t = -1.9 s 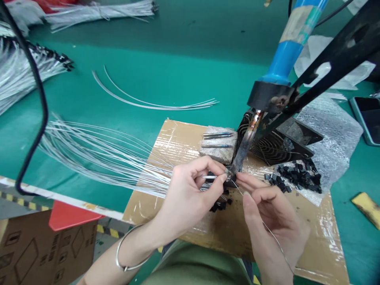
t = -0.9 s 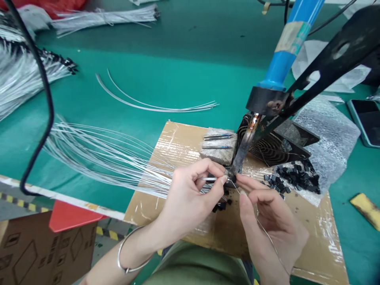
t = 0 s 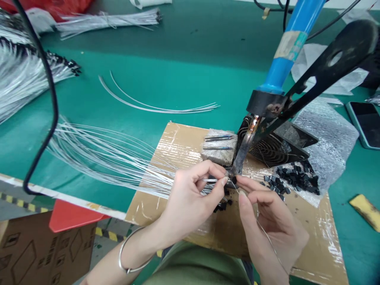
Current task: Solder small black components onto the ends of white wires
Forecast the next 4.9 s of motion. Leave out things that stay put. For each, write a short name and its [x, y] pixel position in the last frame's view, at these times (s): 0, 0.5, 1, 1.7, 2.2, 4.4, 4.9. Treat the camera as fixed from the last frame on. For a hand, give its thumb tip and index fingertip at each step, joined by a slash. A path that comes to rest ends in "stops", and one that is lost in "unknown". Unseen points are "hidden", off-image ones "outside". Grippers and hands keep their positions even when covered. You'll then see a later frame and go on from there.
left hand: [224, 179]/[225, 186] [224, 180]/[225, 186] [224, 180]/[225, 187] [224, 180]/[225, 188] [224, 181]/[225, 189] [200, 112]/[197, 110] [196, 179]/[190, 172]

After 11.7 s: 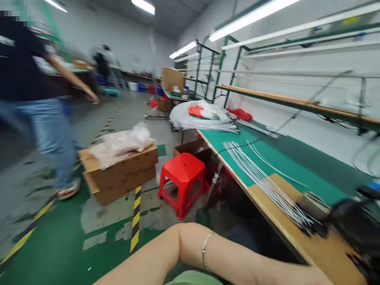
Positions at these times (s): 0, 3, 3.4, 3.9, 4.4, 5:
thin silver solder wire: hidden hidden [348, 256] [346, 249] [342, 248] [350, 248]
few thin white wires: hidden [290, 167] [287, 175] [279, 175] [275, 178] [280, 175]

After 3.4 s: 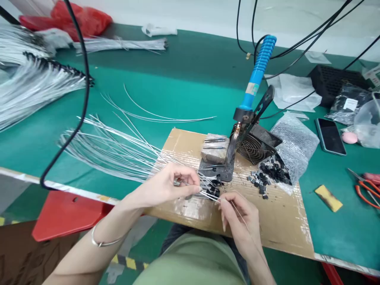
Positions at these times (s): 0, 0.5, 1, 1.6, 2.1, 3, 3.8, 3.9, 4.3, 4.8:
thin silver solder wire: [242, 220] [240, 215] [238, 211] [243, 210] [239, 206] [240, 207] [239, 205] [239, 205] [238, 205] [239, 209]
few thin white wires: [158, 156] [150, 162] [153, 166] [149, 162] stops
left hand: [203, 187]/[195, 195] [205, 194]/[203, 196] [218, 201]/[216, 208] [219, 190]/[213, 197] [217, 190]/[214, 198] stops
right hand: [220, 199]/[217, 211] [222, 201]/[221, 216] [223, 201]/[223, 216] [229, 193]/[221, 193] [223, 194]/[216, 194] [223, 195]/[218, 198] [225, 193]/[220, 196] [225, 193]/[220, 197] [227, 192]/[221, 195] [224, 194]/[220, 194]

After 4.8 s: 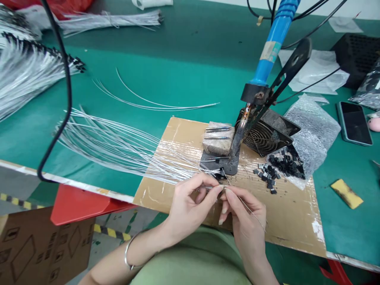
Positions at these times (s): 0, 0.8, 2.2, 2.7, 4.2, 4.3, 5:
thin silver solder wire: [246, 207] [250, 205] [247, 207] [286, 216] [255, 210] stops
right hand: [228, 191]/[224, 190] [229, 194]/[226, 197] [230, 191]/[225, 193] [264, 191]/[264, 187] [235, 193]/[228, 189] stops

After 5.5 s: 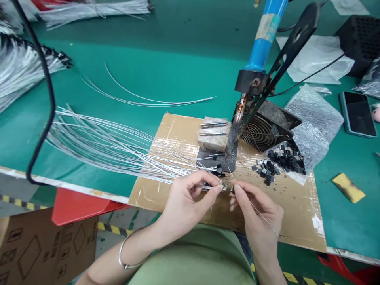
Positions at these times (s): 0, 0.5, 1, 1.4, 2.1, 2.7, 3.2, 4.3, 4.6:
thin silver solder wire: [254, 207] [254, 211] [259, 214] [251, 214] [258, 213] [255, 196] [254, 190] stops
few thin white wires: [138, 154] [139, 154] [140, 153] [140, 150] [143, 147] [144, 142] [144, 139] [141, 140] [141, 141]
small black component: [232, 189] [228, 190] [229, 186] [224, 181] [227, 174] [227, 163] [227, 158] stops
left hand: [219, 186]/[219, 191] [223, 187]/[223, 194] [222, 182]/[220, 189] [220, 179]/[219, 185] [220, 171]/[220, 178] [221, 162]/[220, 167] [220, 157]/[220, 161] stops
right hand: [234, 187]/[230, 186] [231, 187]/[224, 183] [245, 186]/[234, 178] [236, 188]/[233, 186] [240, 190]/[242, 202] [240, 176]/[240, 188] [239, 172]/[240, 184] stops

